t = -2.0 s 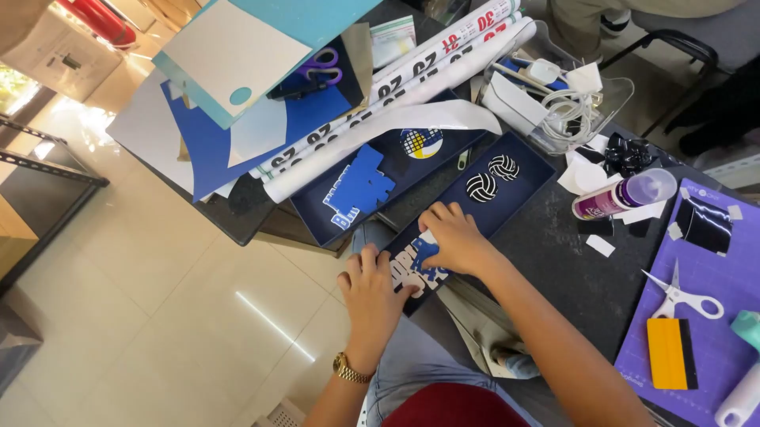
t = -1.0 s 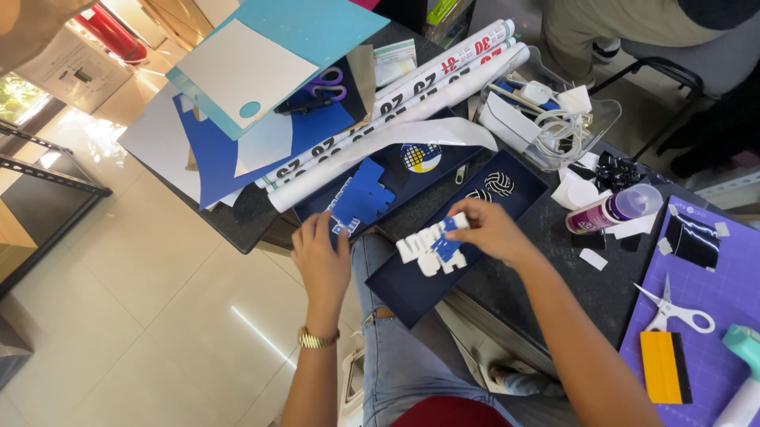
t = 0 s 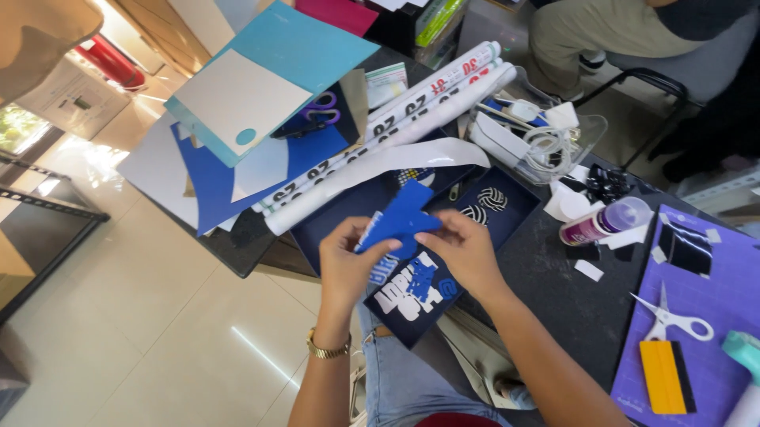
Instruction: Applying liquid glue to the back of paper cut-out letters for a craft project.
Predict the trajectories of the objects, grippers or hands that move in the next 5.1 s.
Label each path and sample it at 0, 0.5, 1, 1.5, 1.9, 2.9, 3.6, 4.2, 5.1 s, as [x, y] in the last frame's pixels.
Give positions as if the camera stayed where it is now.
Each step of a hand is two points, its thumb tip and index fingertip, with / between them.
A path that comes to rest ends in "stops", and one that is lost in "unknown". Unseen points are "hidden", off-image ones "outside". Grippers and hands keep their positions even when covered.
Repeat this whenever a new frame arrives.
Happy Birthday paper cut-out: [381, 256] [483, 301] [487, 302] [487, 324] [547, 299] [567, 296] [550, 285] [546, 261] [658, 408]
blue paper backing shape: [401, 219] [586, 309] [550, 307] [560, 311] stops
purple glue bottle: [597, 225] [597, 225] [597, 225] [599, 218] [681, 341] outside [610, 424] outside outside
clear plastic bottle cap: [628, 213] [628, 213] [628, 213] [627, 202] outside [570, 237] [563, 234] stops
left hand: [406, 243]/[383, 225] [491, 294]/[491, 293] [501, 299]/[498, 292] [489, 307]/[492, 301] [548, 288]/[551, 279] [588, 246]/[575, 237] [548, 306]/[545, 273] [526, 248]/[538, 243] [666, 415]/[686, 381]
right hand: [412, 240]/[421, 225] [598, 332]/[612, 326] [561, 319]/[571, 322] [589, 212]/[610, 200] [713, 334]/[694, 317] outside/[587, 417] outside/[631, 407] outside outside

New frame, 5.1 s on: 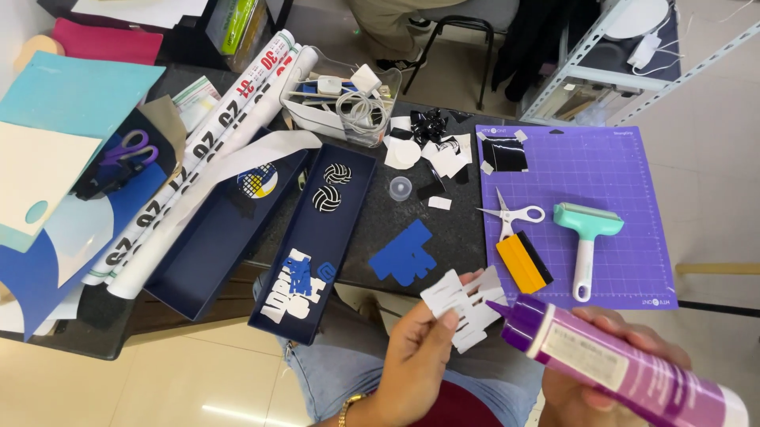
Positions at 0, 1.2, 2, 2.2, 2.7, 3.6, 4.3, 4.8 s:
Happy Birthday paper cut-out: [465, 307] [478, 316] stops
purple glue bottle: [617, 365] [564, 374] [559, 370] [564, 370] [578, 362] [587, 363] [571, 368] [596, 372]
left hand: [455, 312]/[472, 276] [467, 335]/[478, 290] [465, 330]/[476, 288] [466, 331]/[476, 288] [466, 332]/[480, 289] [466, 331]/[482, 295] [465, 330]/[478, 292] [463, 330]/[477, 292]
right hand: [589, 400]/[640, 340] [542, 381]/[620, 368] [545, 388]/[618, 372] [542, 380]/[617, 366] [567, 377]/[638, 371] [582, 372]/[641, 367] [552, 378]/[621, 370] [589, 363]/[644, 371]

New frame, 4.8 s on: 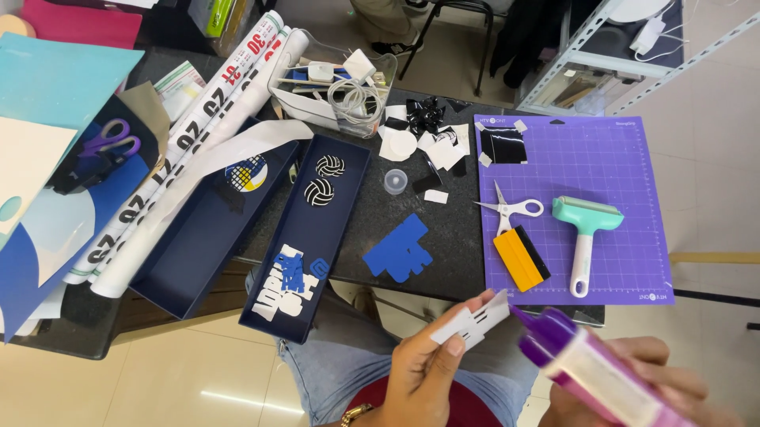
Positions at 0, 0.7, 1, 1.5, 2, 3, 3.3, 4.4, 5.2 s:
purple glue bottle: [596, 377] [575, 377] [565, 378] [553, 383] [569, 381] [534, 390] [533, 389] [562, 382] [530, 395]
right hand: [589, 368]/[646, 379] [563, 400]/[638, 379] [550, 409]/[624, 384] outside/[621, 390] [557, 400]/[625, 395] outside/[602, 405] outside/[593, 399] [551, 418]/[627, 394] outside/[583, 406]

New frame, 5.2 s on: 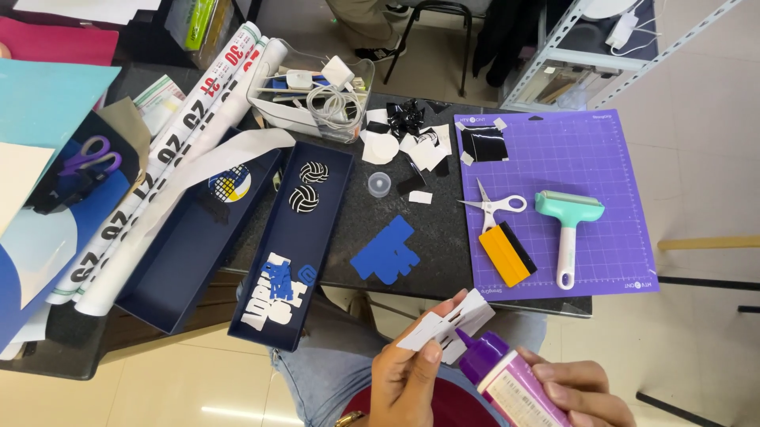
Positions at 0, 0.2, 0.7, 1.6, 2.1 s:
purple glue bottle: [515, 389] [519, 387] [555, 378] [637, 387] [683, 409]
left hand: [435, 342]/[450, 302] [435, 342]/[450, 302] [438, 349]/[451, 307] [422, 323]/[431, 286] [445, 342]/[434, 292]
right hand: outside/[566, 397] outside/[561, 400] [548, 403]/[626, 386] [601, 403]/[679, 376] outside/[759, 407]

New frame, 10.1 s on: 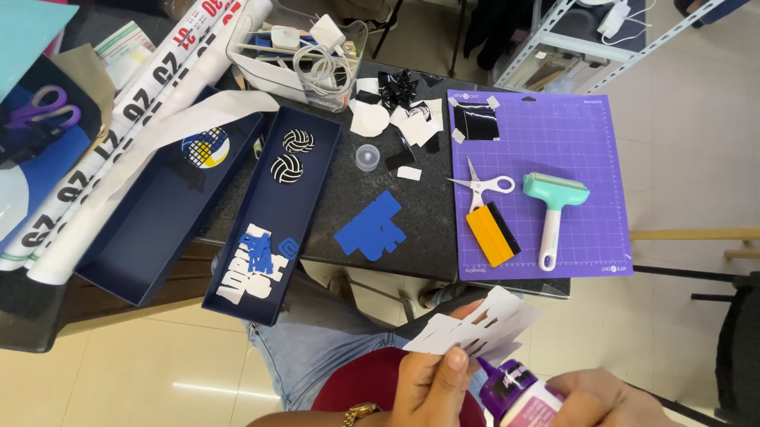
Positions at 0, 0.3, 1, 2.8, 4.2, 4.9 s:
Happy Birthday paper cut-out: [473, 329] [475, 329] [475, 326] [483, 323] [487, 320] [375, 273]
purple glue bottle: [528, 406] [538, 401] [538, 397] [524, 398] [614, 378] hidden
left hand: [460, 349]/[482, 301] [459, 352]/[482, 301] [457, 350]/[482, 303] [457, 355]/[459, 392] [448, 330]/[487, 328] [350, 275]/[365, 250]
right hand: outside outside/[545, 425] [534, 422]/[556, 418] outside [753, 401]/[705, 411] [750, 425]/outside

